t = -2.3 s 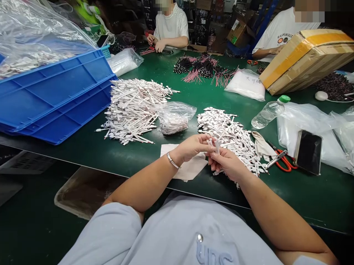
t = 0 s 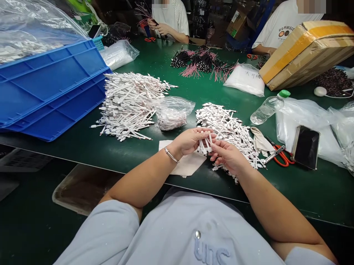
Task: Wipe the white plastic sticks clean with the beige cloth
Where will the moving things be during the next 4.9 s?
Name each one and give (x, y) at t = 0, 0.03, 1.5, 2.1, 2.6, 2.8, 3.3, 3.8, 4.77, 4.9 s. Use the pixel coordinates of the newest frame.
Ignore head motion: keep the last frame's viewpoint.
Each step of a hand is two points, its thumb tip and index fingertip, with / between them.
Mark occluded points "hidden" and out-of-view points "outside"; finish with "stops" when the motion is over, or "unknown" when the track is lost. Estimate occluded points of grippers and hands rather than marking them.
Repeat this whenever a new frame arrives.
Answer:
left hand: (211, 134)/(213, 132) (211, 135)/(213, 132) (206, 128)/(211, 128) (208, 132)/(210, 128) (206, 127)/(211, 129) (207, 131)/(211, 129) stops
right hand: (210, 146)/(213, 149) (210, 146)/(214, 149) (207, 146)/(211, 152) (205, 148)/(207, 153) (207, 147)/(209, 151) (206, 148)/(209, 152) (208, 148)/(211, 150) (210, 147)/(211, 146) (208, 147)/(209, 147) (207, 145)/(207, 143)

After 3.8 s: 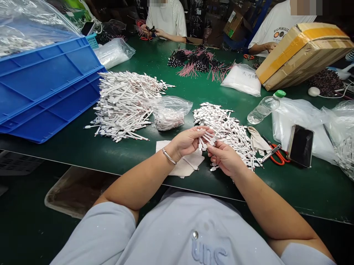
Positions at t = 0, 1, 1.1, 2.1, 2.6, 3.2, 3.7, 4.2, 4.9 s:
right hand: (207, 147)/(208, 146) (205, 147)/(206, 147) (205, 145)/(205, 143) (209, 142)/(208, 149) (209, 147)/(209, 150) (203, 146)/(204, 144) (212, 142)/(213, 146) (217, 137)/(216, 143) (208, 145)/(206, 150)

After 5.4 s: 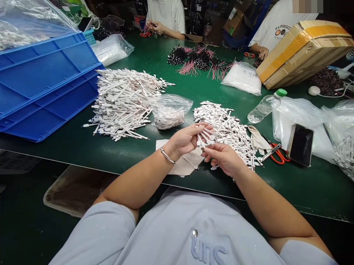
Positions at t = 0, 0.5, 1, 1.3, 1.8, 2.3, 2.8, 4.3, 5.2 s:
bunch of white plastic sticks: (204, 137) (203, 137) (206, 139) (206, 139) (215, 152) (218, 139) (215, 140) stops
left hand: (204, 128)/(208, 124) (204, 130)/(208, 127) (206, 132)/(210, 129) (207, 131)/(210, 127) (224, 169)/(232, 138) (216, 141)/(206, 122) (218, 140)/(215, 143) (217, 143)/(214, 141) (210, 128)/(214, 138)
right hand: (205, 150)/(204, 153) (205, 151)/(206, 156) (217, 140)/(213, 148) (217, 139)/(215, 152) (223, 143)/(206, 152) (216, 146)/(207, 153) (211, 147)/(204, 153) (211, 149)/(204, 153) (210, 148)/(203, 150)

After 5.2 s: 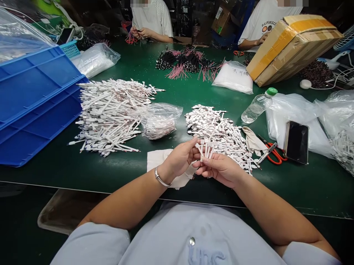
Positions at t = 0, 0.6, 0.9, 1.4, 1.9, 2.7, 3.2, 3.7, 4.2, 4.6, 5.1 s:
bunch of white plastic sticks: (206, 150) (205, 150) (206, 151) (188, 124) (171, 98) (175, 110) hidden hidden hidden hidden hidden
beige wiping cloth: (253, 141) (253, 141) (253, 141) (253, 141) (253, 141) (253, 141) (253, 141) (253, 141) (257, 137) (260, 132) (233, 200)
left hand: (200, 137)/(206, 147) (197, 134)/(207, 145) (197, 133)/(208, 146) (201, 170)/(212, 166) (166, 108)/(163, 112) (168, 112)/(163, 113) (162, 119)/(160, 118) (170, 176)/(171, 163) (171, 175)/(167, 157) (169, 176)/(170, 163) (236, 164)/(224, 168)
right hand: (202, 159)/(195, 160) (201, 160)/(197, 162) (201, 160)/(196, 162) (198, 169)/(204, 180) (201, 161)/(196, 162) (190, 180)/(193, 172) (194, 169)/(197, 172) (189, 173)/(190, 175) (244, 132)/(247, 136) (265, 120)/(266, 125) (256, 181)/(244, 167)

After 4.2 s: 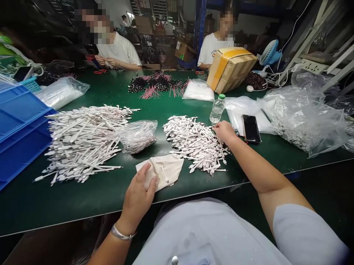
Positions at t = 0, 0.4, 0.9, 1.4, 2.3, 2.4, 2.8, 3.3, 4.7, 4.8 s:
beige wiping cloth: (221, 130) (220, 125) (197, 169) (202, 148) (234, 106) (236, 105) (228, 93) (171, 174) (171, 173) (167, 171)
single white plastic stick: (164, 174) (164, 174) (164, 174) (164, 174) (164, 174) (164, 174) (164, 174) (153, 183) stops
clear bottle with green cap: (217, 109) (217, 109) (217, 109) (217, 109) (227, 94) (234, 89) (216, 108) stops
left hand: (156, 178)/(150, 163) (152, 173)/(150, 161) (194, 144)/(191, 151) (197, 143)/(192, 136) (110, 198)/(115, 190) (108, 195)/(113, 190) (135, 192)/(137, 189) (165, 184)/(167, 183) stops
right hand: (213, 129)/(216, 131) (220, 116)/(223, 119) (203, 147)/(203, 146) (209, 128)/(204, 132) (240, 93)/(233, 95) (244, 92)/(236, 93) (220, 99)/(229, 92) (178, 171)/(169, 176) (176, 172)/(168, 176) (173, 172)/(166, 173)

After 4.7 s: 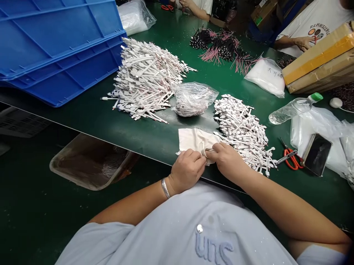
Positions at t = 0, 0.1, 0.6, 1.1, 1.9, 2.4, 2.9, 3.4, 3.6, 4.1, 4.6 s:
beige wiping cloth: (209, 154) (206, 149) (206, 147) (206, 144) (205, 144) (216, 155) (212, 150) (201, 150) (204, 142) (219, 146) (219, 146)
single white plastic stick: (191, 154) (190, 154) (191, 153) (190, 153) (190, 153) (194, 152) (199, 150) hidden hidden hidden hidden
black smartphone: (317, 154) (317, 154) (317, 154) (317, 154) (317, 154) (317, 154) (317, 154) (317, 154) (317, 154) (323, 146) (320, 145)
left hand: (205, 162)/(203, 163) (205, 162)/(204, 162) (205, 162)/(205, 162) (205, 162)/(205, 163) (206, 162)/(204, 163) (202, 153)/(201, 155) (198, 157)/(198, 158) (198, 160)/(200, 160) (197, 160)/(200, 159) stops
right hand: (214, 156)/(205, 154) (211, 153)/(204, 150) (209, 151)/(203, 147) (209, 149)/(202, 147) (208, 150)/(203, 147) (215, 158)/(218, 161) (218, 156)/(210, 153) (206, 153)/(200, 149) (206, 149)/(201, 145) (295, 142)/(320, 141) (303, 146)/(338, 148)

